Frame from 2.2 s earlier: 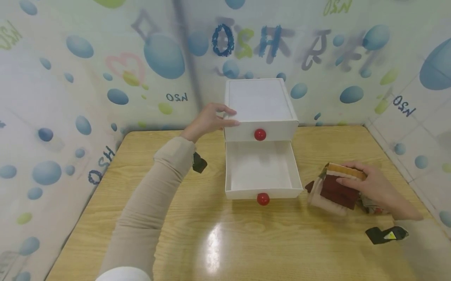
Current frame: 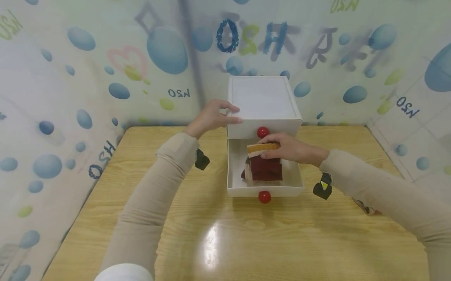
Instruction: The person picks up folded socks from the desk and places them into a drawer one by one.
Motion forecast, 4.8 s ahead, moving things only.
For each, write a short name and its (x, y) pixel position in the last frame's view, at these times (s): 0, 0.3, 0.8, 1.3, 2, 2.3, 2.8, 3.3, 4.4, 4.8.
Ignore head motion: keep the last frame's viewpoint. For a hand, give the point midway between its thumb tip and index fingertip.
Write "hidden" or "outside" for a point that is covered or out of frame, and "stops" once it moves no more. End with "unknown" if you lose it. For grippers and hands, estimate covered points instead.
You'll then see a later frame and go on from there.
right hand: (255, 152) (254, 154) (254, 155) (254, 155) (258, 151) (261, 150) (271, 164) (276, 189) (266, 203) (264, 202)

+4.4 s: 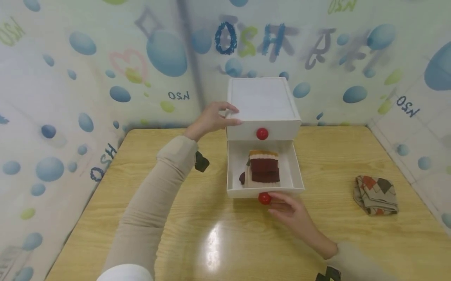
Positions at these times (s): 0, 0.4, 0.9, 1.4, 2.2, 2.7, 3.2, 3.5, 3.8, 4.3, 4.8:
white drawer with red knob: (265, 192) (265, 192) (265, 189) (262, 177) (261, 156) (259, 148) stops
right hand: (266, 204) (263, 203) (263, 199) (261, 184) (258, 159) (256, 151) (257, 151) (260, 153) (263, 161) (255, 166) (254, 164)

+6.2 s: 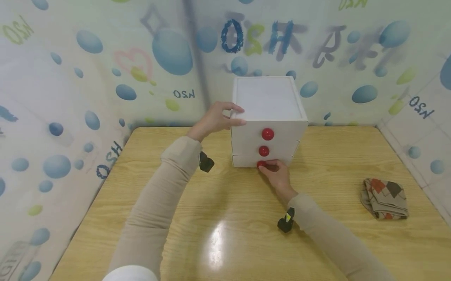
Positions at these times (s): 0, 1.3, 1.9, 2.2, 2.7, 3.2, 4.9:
white drawer with red knob: (262, 162) (265, 187) (265, 204) stops
right hand: (259, 165) (262, 193) (264, 212) (264, 216) (266, 217) (300, 200) (382, 178)

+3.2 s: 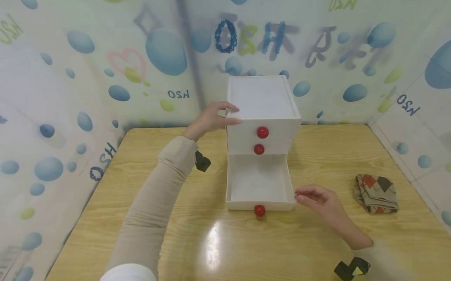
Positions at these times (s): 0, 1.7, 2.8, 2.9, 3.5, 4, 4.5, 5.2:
right hand: (295, 197) (373, 174) (368, 178) (368, 178) (369, 178) (377, 179) (378, 181) (373, 174)

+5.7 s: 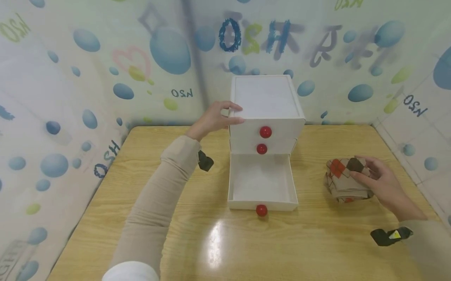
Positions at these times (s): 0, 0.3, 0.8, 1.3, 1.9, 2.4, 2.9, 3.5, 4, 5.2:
folded tan argyle socks: (349, 180) (332, 174) (298, 176) (274, 177) (261, 174) (252, 177) (252, 179) (256, 176) stops
right hand: (350, 166) (331, 157) (294, 158) (272, 162) (265, 159) (261, 162) (261, 162) (265, 160) (275, 167) (264, 214)

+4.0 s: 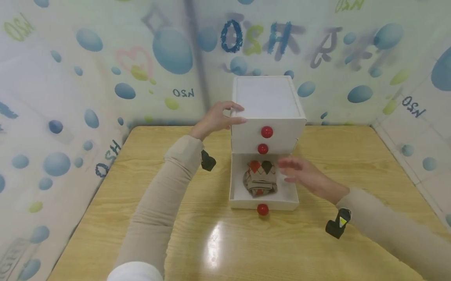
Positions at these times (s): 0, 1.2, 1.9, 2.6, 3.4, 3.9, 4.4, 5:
white drawer with red knob: (264, 204) (264, 204) (264, 204) (263, 203) (264, 185) (262, 170) (261, 162) (260, 159)
right hand: (276, 166) (265, 213) (262, 214) (260, 211) (262, 192) (260, 175) (259, 166) (259, 163)

